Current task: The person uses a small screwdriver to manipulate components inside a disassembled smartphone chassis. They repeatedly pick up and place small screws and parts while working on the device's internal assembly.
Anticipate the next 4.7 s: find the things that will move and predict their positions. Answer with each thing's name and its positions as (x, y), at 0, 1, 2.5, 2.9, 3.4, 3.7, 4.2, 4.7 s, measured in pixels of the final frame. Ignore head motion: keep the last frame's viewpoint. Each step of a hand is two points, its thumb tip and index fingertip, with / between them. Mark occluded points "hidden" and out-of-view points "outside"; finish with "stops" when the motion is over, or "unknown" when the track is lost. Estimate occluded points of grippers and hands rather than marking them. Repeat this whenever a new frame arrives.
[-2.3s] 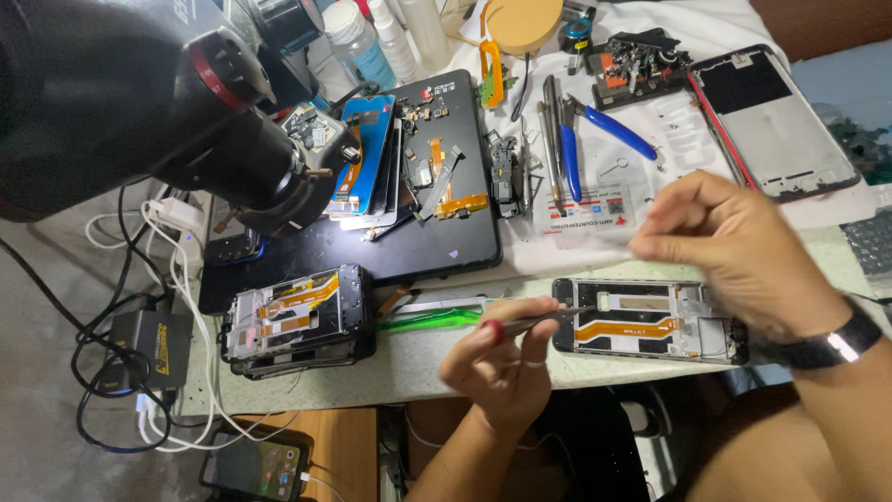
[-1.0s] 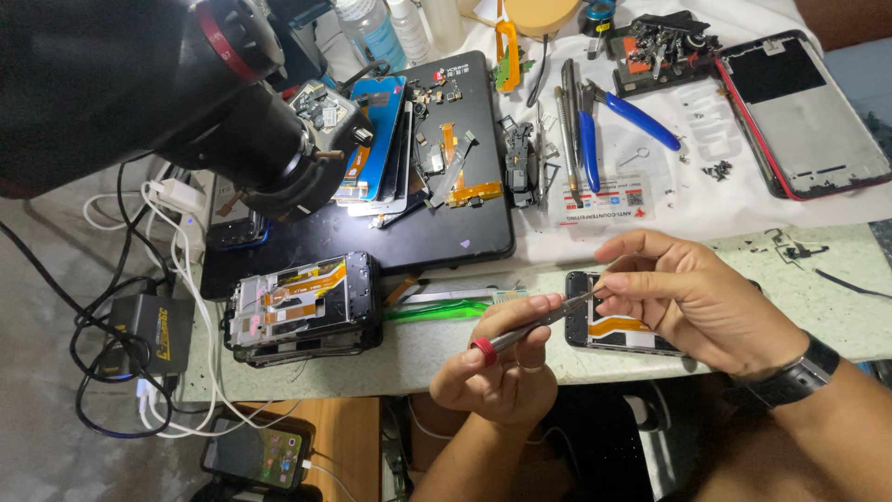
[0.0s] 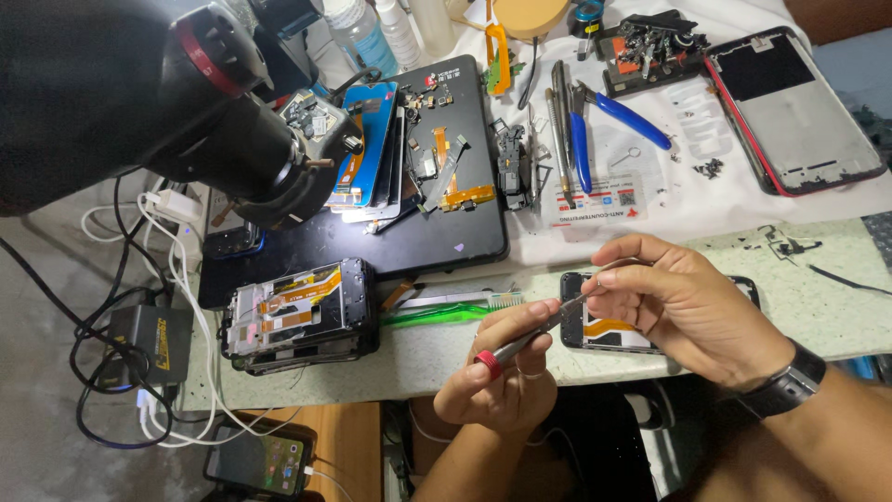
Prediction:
small screwdriver with red cap: (530, 335) (532, 330) (530, 321) (530, 325) (546, 338) (544, 338) (556, 332) (571, 338)
phone chassis with orange flex cable: (658, 314) (658, 314) (658, 314) (658, 314) (676, 335) (668, 314) stops
tiny screw: (587, 294) (586, 291) (592, 296) (579, 319) hidden hidden hidden hidden
left hand: (541, 336)/(487, 358) (543, 335)/(488, 357) (546, 329)/(484, 335) (549, 329)/(503, 331) (566, 337)/(534, 337) (563, 335)/(533, 337) (569, 331)/(550, 334) (583, 340)/(569, 335)
right hand: (613, 273)/(602, 261) (611, 271)/(602, 264) (610, 296)/(601, 289) (598, 326)/(587, 318) (611, 387)/(573, 329) (607, 373)/(566, 331) (600, 368)/(571, 332) (600, 366)/(576, 330)

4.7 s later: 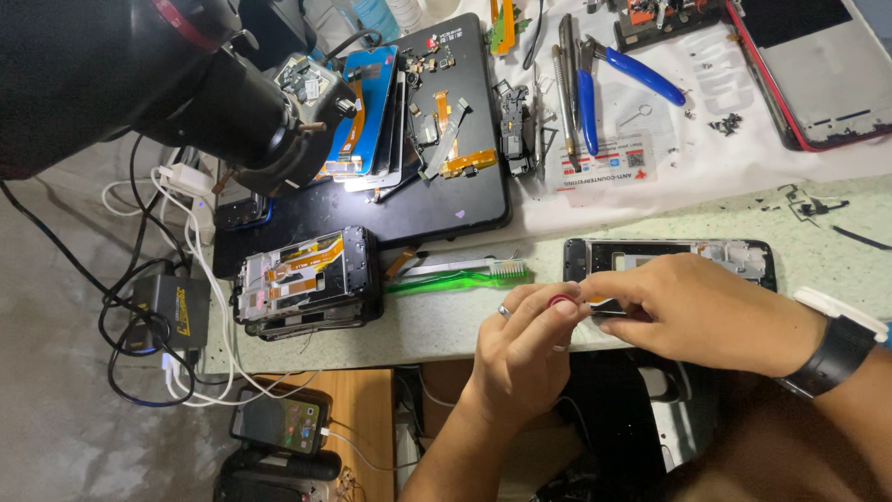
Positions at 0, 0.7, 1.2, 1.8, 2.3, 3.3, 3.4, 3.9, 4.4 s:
small screwdriver with red cap: (564, 303) (573, 304) (561, 283) (570, 273) (574, 267) (585, 291) (570, 278) (600, 286) (578, 289)
phone chassis with orange flex cable: (669, 279) (671, 279) (673, 277) (673, 276) (671, 276) (666, 256) (667, 253) (668, 265) (665, 265)
left hand: (579, 305)/(559, 299) (589, 307)/(572, 300) (579, 292)/(558, 276) (587, 287)/(574, 268) (584, 284)/(575, 265) (593, 299)/(580, 287) (590, 292)/(569, 278) (580, 296)/(591, 275) (583, 299)/(585, 292)
right hand: (601, 333)/(578, 298) (593, 331)/(571, 292) (591, 328)/(576, 288) (583, 304)/(576, 275) (573, 307)/(575, 279) (574, 302)/(580, 281) (573, 303)/(582, 279) (589, 299)/(587, 277) outside

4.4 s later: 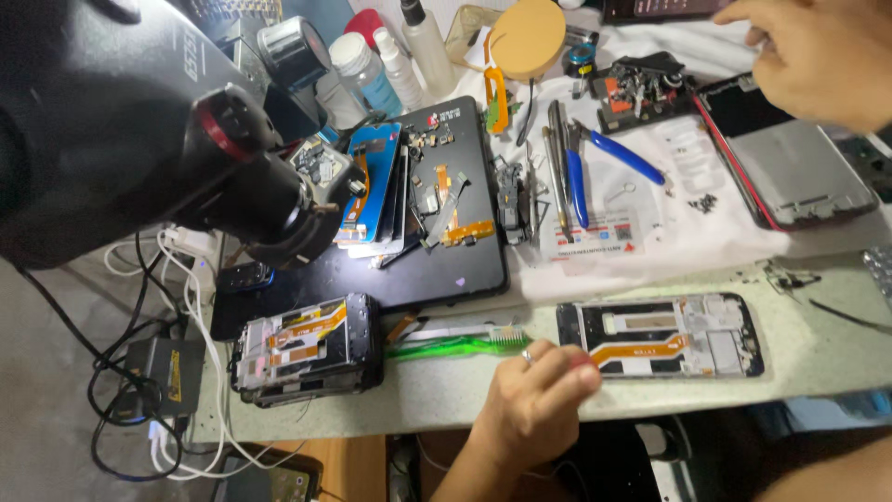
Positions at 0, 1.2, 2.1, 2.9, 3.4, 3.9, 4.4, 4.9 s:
small screwdriver with red cap: (581, 363) (570, 363) (572, 363) (572, 363) (571, 372) (576, 370) (573, 366) (497, 337)
left hand: (585, 371)/(588, 367) (590, 365)/(571, 355) (591, 365)/(569, 358) (591, 366)/(570, 362) (594, 373)/(574, 367) (596, 377)/(589, 373) (584, 369)/(573, 361) (522, 344)/(461, 331)
right hand: (752, 62)/(730, 18) (715, 38)/(678, 13) (730, 43)/(678, 12) (718, 54)/outside (730, 44)/(711, 11) (657, 329)/(639, 274) (639, 384)/(603, 310) (644, 368)/(612, 284)

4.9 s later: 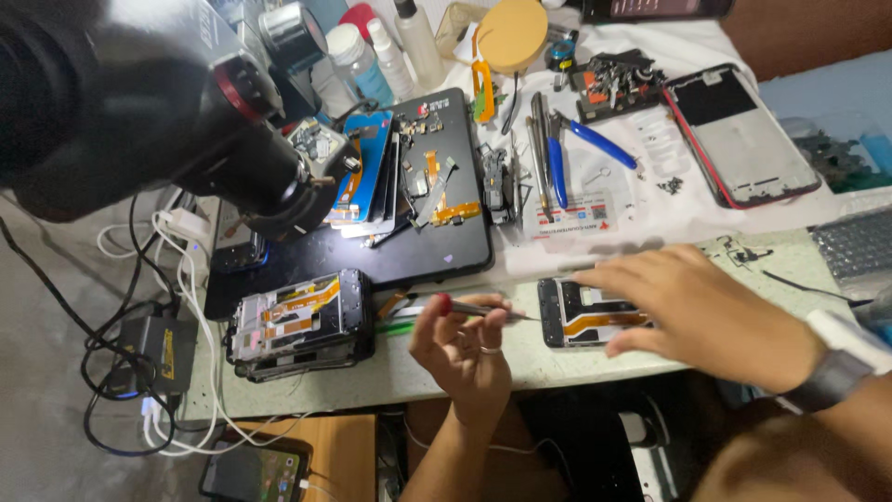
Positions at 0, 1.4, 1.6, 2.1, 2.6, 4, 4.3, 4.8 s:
small screwdriver with red cap: (478, 310) (478, 326) (517, 327) (518, 316) (523, 323) (521, 304) (522, 304) (506, 311)
tiny screw: hidden hidden (573, 281) (572, 278) (575, 284) (566, 298) (563, 297) hidden
left hand: (501, 318)/(445, 303) (500, 333)/(434, 342) (534, 331)/(472, 346) (534, 316)/(479, 340) (542, 321)/(489, 342) (554, 305)/(498, 309) (551, 306)/(504, 306) (527, 315)/(493, 303)
right hand: (611, 337)/(583, 262) (594, 255)/(582, 260) (591, 266)/(577, 272) (595, 272)/(573, 275) (592, 275)/(575, 283) (587, 291)/(575, 304) (591, 303)/(571, 305) (585, 340)/(539, 320)

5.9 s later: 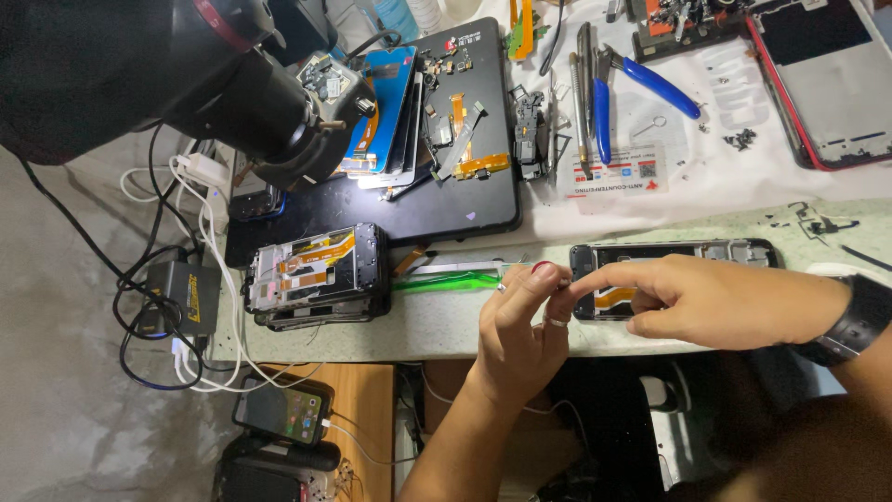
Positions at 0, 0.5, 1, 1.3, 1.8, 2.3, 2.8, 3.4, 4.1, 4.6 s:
small screwdriver with red cap: (552, 275) (577, 285) (579, 263) (589, 258) (595, 265) (603, 272) (593, 264) (606, 276) (523, 302) (520, 308)
left hand: (573, 283)/(546, 271) (595, 294)/(575, 278) (586, 286)/(588, 258) (595, 283)/(595, 260) (600, 279)/(588, 261) (598, 281)/(594, 262) (601, 288)/(595, 264) (591, 295)/(605, 272) (546, 300)/(497, 292) (544, 316)/(494, 300)
right hand: (630, 329)/(567, 292) (631, 321)/(581, 284) (630, 321)/(587, 290) (630, 318)/(588, 289) (592, 307)/(588, 280) (594, 302)/(594, 282) (591, 302)/(591, 278) (594, 302)/(598, 281) (587, 306)/(591, 291) outside

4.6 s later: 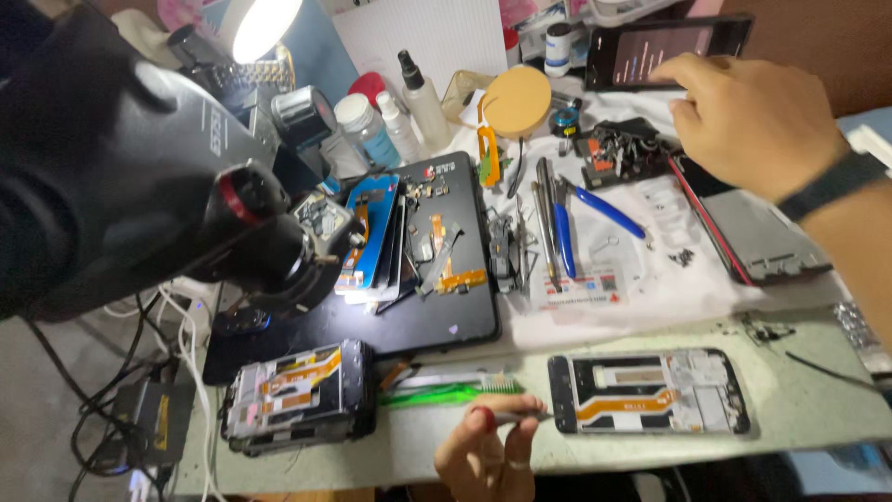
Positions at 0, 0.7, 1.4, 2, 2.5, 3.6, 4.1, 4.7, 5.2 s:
small screwdriver with red cap: (505, 418) (519, 424) (524, 425) (525, 429) (528, 420) (525, 419) (530, 432) stops
left hand: (527, 423)/(479, 412) (488, 407)/(528, 422) (496, 406)/(533, 420) (499, 409)/(534, 425) (521, 412)/(527, 405) (522, 409)/(526, 405) (506, 417)/(540, 427) stops
right hand: (677, 107)/(663, 82) (673, 108)/(634, 81) (664, 95)/(624, 54) (675, 89)/(633, 49) (718, 98)/(683, 64) (682, 80)/(632, 56) (744, 86)/(716, 60) (678, 83)/(626, 50) (693, 80)/(639, 46)

